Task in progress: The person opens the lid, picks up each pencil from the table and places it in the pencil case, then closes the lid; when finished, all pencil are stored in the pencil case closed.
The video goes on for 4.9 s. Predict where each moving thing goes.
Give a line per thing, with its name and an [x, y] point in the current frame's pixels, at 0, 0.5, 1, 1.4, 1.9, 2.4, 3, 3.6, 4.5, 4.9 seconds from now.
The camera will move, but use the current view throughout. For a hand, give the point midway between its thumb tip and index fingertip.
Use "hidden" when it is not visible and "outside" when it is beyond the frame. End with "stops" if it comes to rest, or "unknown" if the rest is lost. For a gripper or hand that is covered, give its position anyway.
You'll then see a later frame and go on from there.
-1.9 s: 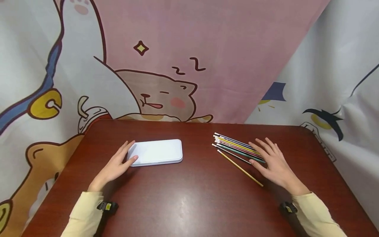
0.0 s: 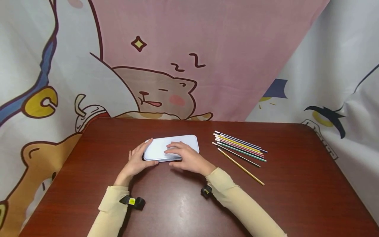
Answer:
right hand: [171, 159] [176, 153] [175, 151] [175, 151] [176, 153] [187, 151] [192, 144] [197, 126] [197, 121] [208, 126]

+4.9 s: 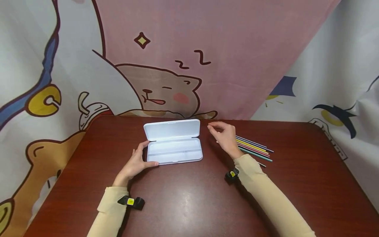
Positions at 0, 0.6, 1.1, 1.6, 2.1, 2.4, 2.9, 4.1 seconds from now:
black pencil: [261, 164] [261, 164] [261, 164] [261, 164] [261, 164] [240, 157] [242, 155] [221, 147]
right hand: [213, 125] [237, 134] [253, 147] [259, 158] [259, 162] [258, 163] [260, 160] [238, 150]

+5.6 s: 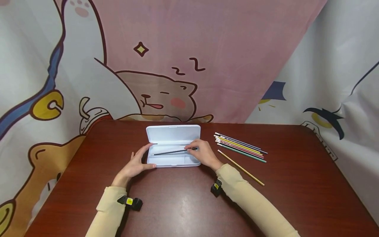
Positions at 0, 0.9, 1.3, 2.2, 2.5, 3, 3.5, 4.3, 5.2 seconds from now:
yellow pencil: [241, 168] [241, 168] [241, 168] [241, 168] [241, 168] [241, 168] [238, 166] [230, 160] [213, 155]
right hand: [190, 150] [208, 152] [225, 154] [248, 162] [249, 166] [246, 170] [246, 168] [238, 162] [221, 157]

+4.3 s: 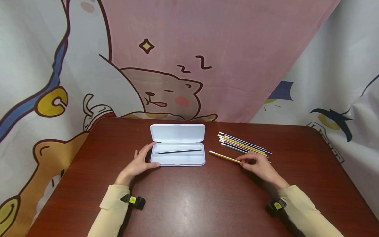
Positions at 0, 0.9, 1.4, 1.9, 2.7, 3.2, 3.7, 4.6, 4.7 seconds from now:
yellow pencil: [234, 160] [217, 155] [206, 150] [193, 150] [176, 152] hidden hidden hidden hidden
right hand: [243, 162] [225, 157] [213, 152] [201, 150] [185, 151] [186, 151] [191, 149] [210, 154] [212, 154]

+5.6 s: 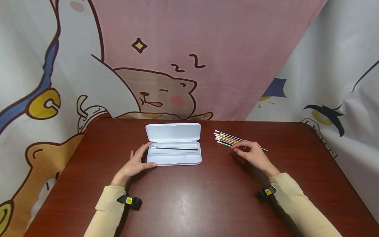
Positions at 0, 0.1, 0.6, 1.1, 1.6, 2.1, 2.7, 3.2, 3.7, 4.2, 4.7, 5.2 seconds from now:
green pencil: [225, 144] [225, 144] [225, 144] [225, 144] [241, 151] [239, 150] [230, 149] [220, 149] [205, 150] [195, 147] [181, 148] [173, 152]
right hand: [238, 149] [240, 149] [250, 149] [255, 152] [253, 154] [251, 153] [243, 151] [233, 151] [219, 151] [208, 148] [194, 148] [185, 151]

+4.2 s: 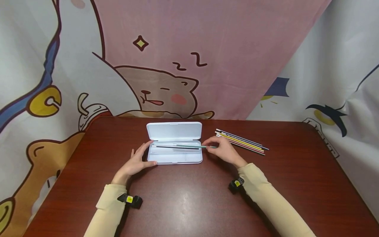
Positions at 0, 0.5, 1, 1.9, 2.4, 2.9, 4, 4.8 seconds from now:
green pencil: [196, 146] [182, 147] [174, 151] stops
right hand: [209, 147] [195, 147] [186, 150] [197, 146] [208, 146] [222, 145] [251, 146] [250, 150]

